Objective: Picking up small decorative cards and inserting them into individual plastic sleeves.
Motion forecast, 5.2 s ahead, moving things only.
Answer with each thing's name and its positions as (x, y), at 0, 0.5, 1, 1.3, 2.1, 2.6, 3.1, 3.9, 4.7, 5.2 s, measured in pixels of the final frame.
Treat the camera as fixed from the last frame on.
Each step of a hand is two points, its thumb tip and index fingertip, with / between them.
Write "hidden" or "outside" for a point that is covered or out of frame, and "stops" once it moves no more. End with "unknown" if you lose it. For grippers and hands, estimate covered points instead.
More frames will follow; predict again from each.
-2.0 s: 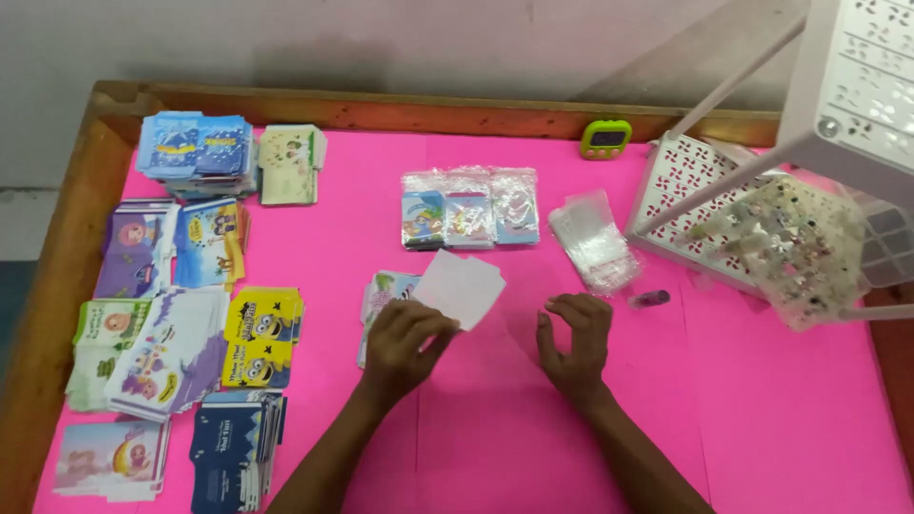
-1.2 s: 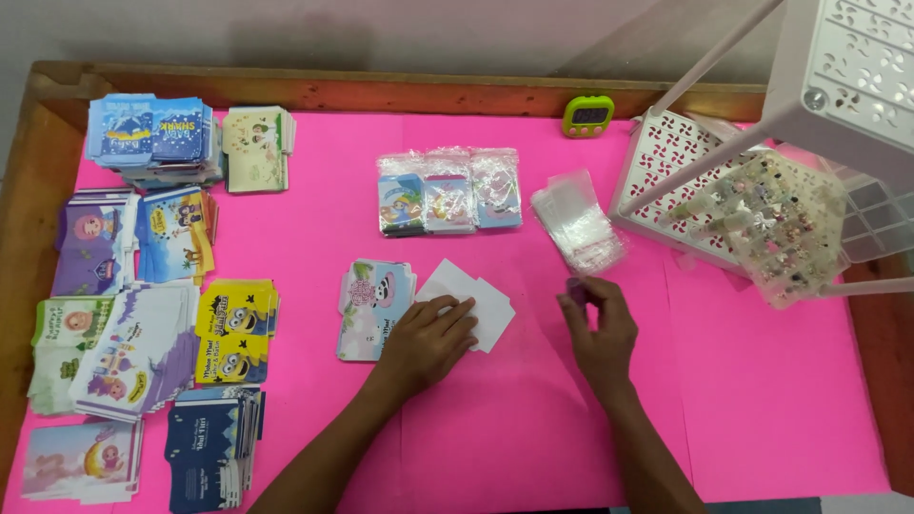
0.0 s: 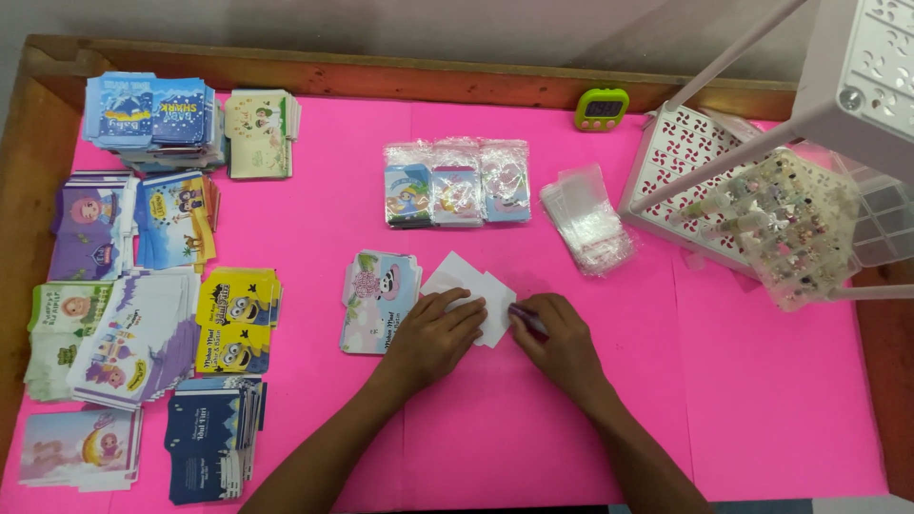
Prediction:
small purple tube: (528, 318) (498, 283) (506, 289) (516, 330) (514, 301) (501, 287) (510, 340) (508, 293) (523, 311) (521, 328)
right hand: (511, 319)/(518, 307) (486, 282)/(492, 272) (488, 287)/(498, 275) (501, 328)/(506, 317) (499, 302)/(506, 291) (487, 288)/(494, 278) (495, 344)/(501, 334) (491, 293)/(500, 284) (511, 315)/(519, 305) (504, 331)/(514, 323)

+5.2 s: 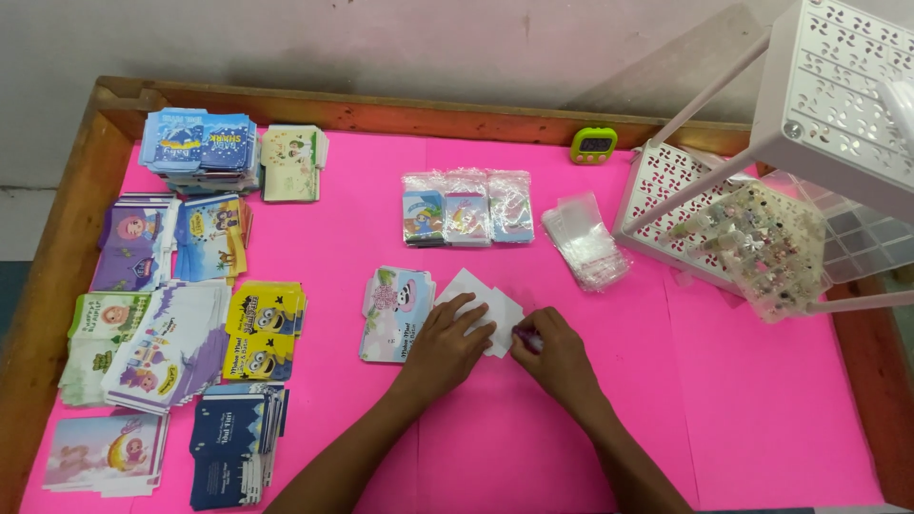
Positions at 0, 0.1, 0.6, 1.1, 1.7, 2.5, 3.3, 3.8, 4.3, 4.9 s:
small purple tube: (528, 337) (517, 353) (508, 297) (517, 309) (526, 336) (516, 304) (529, 337) (526, 317) (515, 303) (508, 298)
left hand: (489, 339)/(493, 327) (488, 340)/(494, 328) (488, 340)/(494, 328) (488, 339)/(493, 328) (488, 340)/(494, 328) (488, 338)/(471, 301) (487, 336)/(473, 303) (485, 333)/(476, 303) (487, 333)/(478, 303) (488, 335)/(487, 311)
right hand: (513, 340)/(522, 334) (501, 354)/(509, 346) (493, 298)/(503, 292) (502, 313)/(512, 305) (517, 339)/(522, 333) (502, 306)/(510, 300) (515, 340)/(525, 332) (513, 324)/(522, 314) (504, 305)/(512, 299) (498, 299)/(505, 293)

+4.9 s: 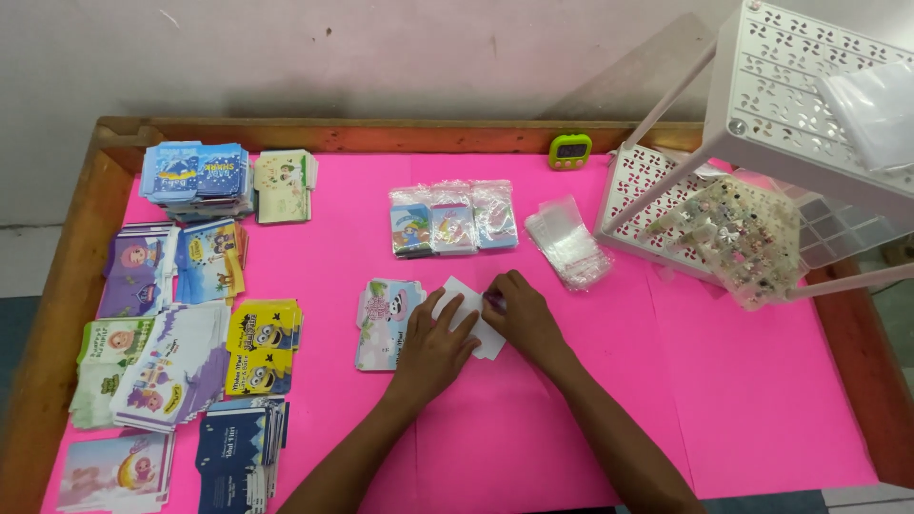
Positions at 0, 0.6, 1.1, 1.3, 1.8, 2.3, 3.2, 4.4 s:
small purple tube: (496, 301) (496, 303) (516, 337) (515, 339) (493, 297) (497, 302) (510, 350) (514, 343)
left hand: (478, 338)/(476, 315) (478, 339)/(476, 315) (476, 340)/(475, 317) (474, 341)/(481, 324) (473, 338)/(486, 330) (472, 339)/(486, 329) (475, 339)/(462, 308) (475, 339)/(471, 313)
right hand: (485, 303)/(492, 297) (483, 306)/(490, 298) (504, 342)/(510, 334) (503, 343)/(509, 334) (481, 299)/(487, 291) (482, 305)/(491, 296) (497, 354)/(503, 345) (502, 348)/(510, 342)

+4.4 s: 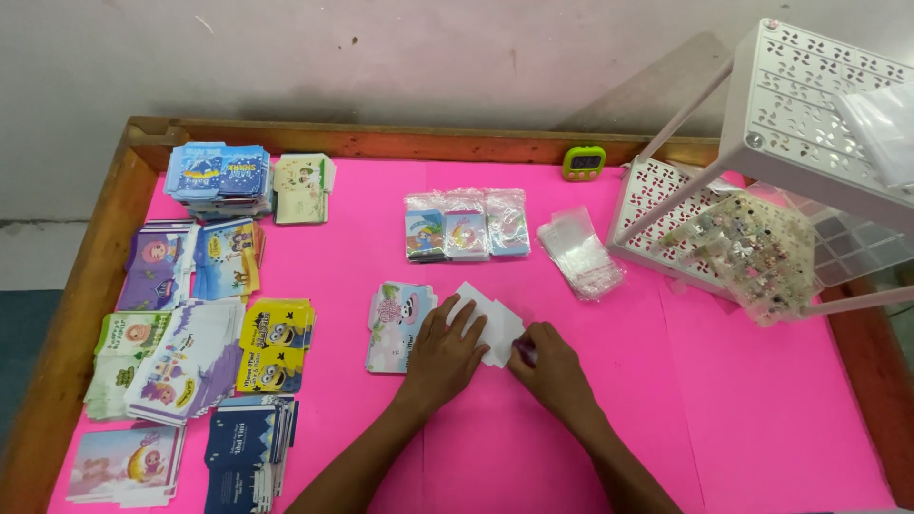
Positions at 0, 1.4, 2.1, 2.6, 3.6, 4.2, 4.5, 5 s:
small purple tube: (526, 350) (630, 302) stops
left hand: (487, 344)/(483, 319) (504, 368)/(510, 342) (499, 355)/(493, 354) (494, 356)/(500, 355) stops
right hand: (514, 354)/(522, 349) (604, 310)/(659, 285) (525, 348)/(526, 343) (523, 347)/(527, 343) (527, 341)/(534, 336) (526, 347)/(532, 335) (533, 337)/(537, 328) (525, 349)/(534, 328)

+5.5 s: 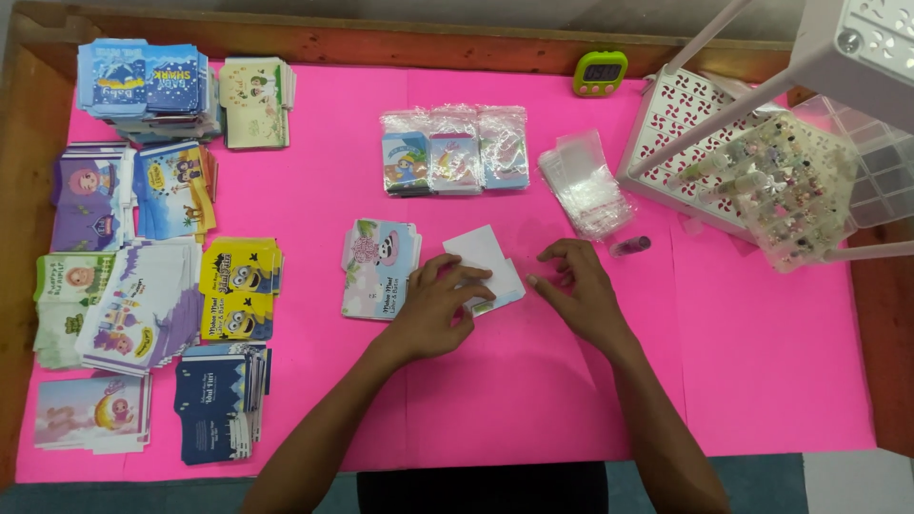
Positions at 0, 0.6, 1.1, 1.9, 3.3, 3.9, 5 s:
white die-cut envelope card: (483, 270) (477, 269) (478, 271) (478, 269) (483, 288) (479, 291) (478, 293)
left hand: (466, 315)/(489, 303) (468, 315)/(488, 282) (467, 316)/(488, 285) (465, 315)/(487, 290) (489, 310)/(491, 292) (493, 291)/(490, 256) (490, 286)/(497, 269)
right hand: (532, 283)/(541, 259) (481, 316)/(496, 331) (504, 308)/(515, 321) (481, 315)/(494, 330) (517, 273)/(527, 243) (520, 284)/(520, 258) (528, 272)/(519, 260)

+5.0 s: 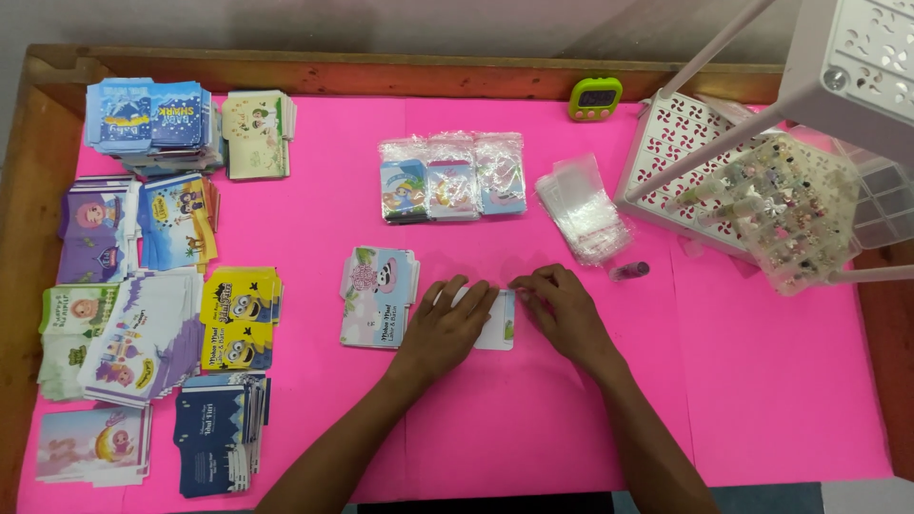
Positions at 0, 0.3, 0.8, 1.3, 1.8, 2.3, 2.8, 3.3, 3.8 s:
right hand: (524, 296)/(515, 284) (533, 299)/(512, 293) (534, 299)/(512, 295) (537, 297)/(517, 295) (497, 285)/(501, 303) (485, 291)/(498, 304) (513, 291)/(525, 304) (500, 290)/(512, 303) (513, 295)/(512, 282)

